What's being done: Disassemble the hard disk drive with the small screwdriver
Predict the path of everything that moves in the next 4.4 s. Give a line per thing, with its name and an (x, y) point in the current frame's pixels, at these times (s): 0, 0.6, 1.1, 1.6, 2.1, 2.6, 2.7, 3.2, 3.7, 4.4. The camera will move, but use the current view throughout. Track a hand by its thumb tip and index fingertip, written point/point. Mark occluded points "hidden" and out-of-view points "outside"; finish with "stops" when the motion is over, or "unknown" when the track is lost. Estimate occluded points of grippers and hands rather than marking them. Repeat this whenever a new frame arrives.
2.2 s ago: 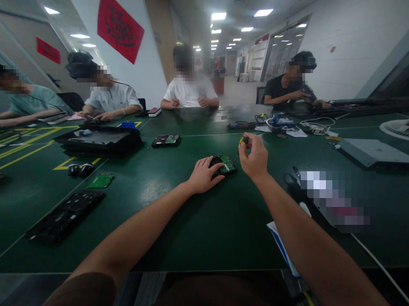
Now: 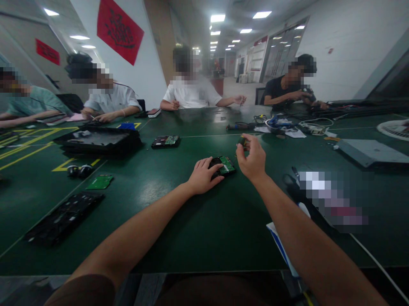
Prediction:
right hand: (239, 145)/(242, 135) (237, 146)/(241, 135) (238, 146)/(241, 134) (240, 145)/(240, 135) (239, 145)/(240, 135) (238, 145)/(240, 135) (238, 146)/(239, 135) (241, 144)/(240, 136) (240, 144)/(240, 135) (242, 138)/(239, 139)

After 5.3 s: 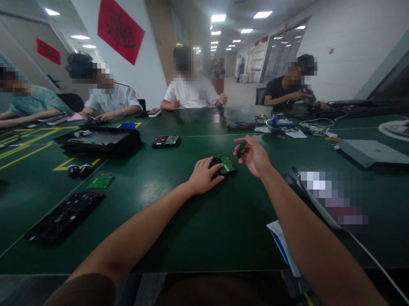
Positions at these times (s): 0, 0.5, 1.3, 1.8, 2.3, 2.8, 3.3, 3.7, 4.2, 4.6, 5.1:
right hand: (247, 135)/(237, 142) (248, 134)/(236, 144) (245, 136)/(239, 146) (251, 133)/(237, 145) (249, 135)/(237, 146) (246, 136)/(238, 146) (249, 135)/(240, 145) (250, 135)/(238, 143) (241, 139)/(237, 148) stops

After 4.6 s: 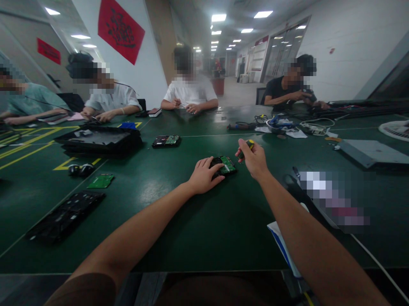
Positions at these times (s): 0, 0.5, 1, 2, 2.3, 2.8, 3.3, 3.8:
right hand: (240, 140)/(240, 147) (239, 140)/(239, 149) (234, 144)/(234, 152) (243, 137)/(235, 148) (242, 138)/(235, 147) (249, 133)/(234, 147) (244, 136)/(233, 147) (241, 138)/(234, 146)

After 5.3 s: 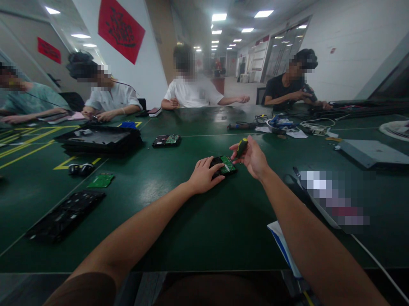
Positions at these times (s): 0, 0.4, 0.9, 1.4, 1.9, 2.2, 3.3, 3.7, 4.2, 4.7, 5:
right hand: (249, 133)/(234, 148) (243, 136)/(235, 148) (243, 136)/(235, 147) (242, 137)/(235, 146) (245, 135)/(232, 146) (243, 137)/(235, 147) (240, 138)/(234, 151) (242, 137)/(236, 148) (245, 136)/(236, 142) (241, 138)/(235, 147) (240, 138)/(236, 144)

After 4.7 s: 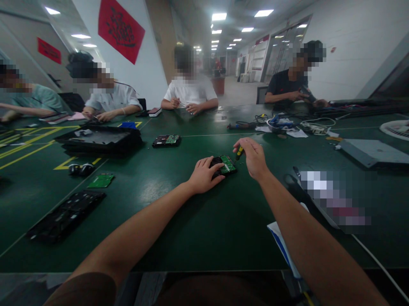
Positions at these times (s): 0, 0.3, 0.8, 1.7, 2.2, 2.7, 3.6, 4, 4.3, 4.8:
right hand: (241, 137)/(235, 147) (241, 137)/(236, 144) (246, 135)/(238, 146) (248, 135)/(235, 145) (245, 136)/(237, 145) (244, 135)/(233, 146) (250, 133)/(235, 144) (239, 138)/(236, 145) (251, 133)/(236, 145) (241, 137)/(238, 145)

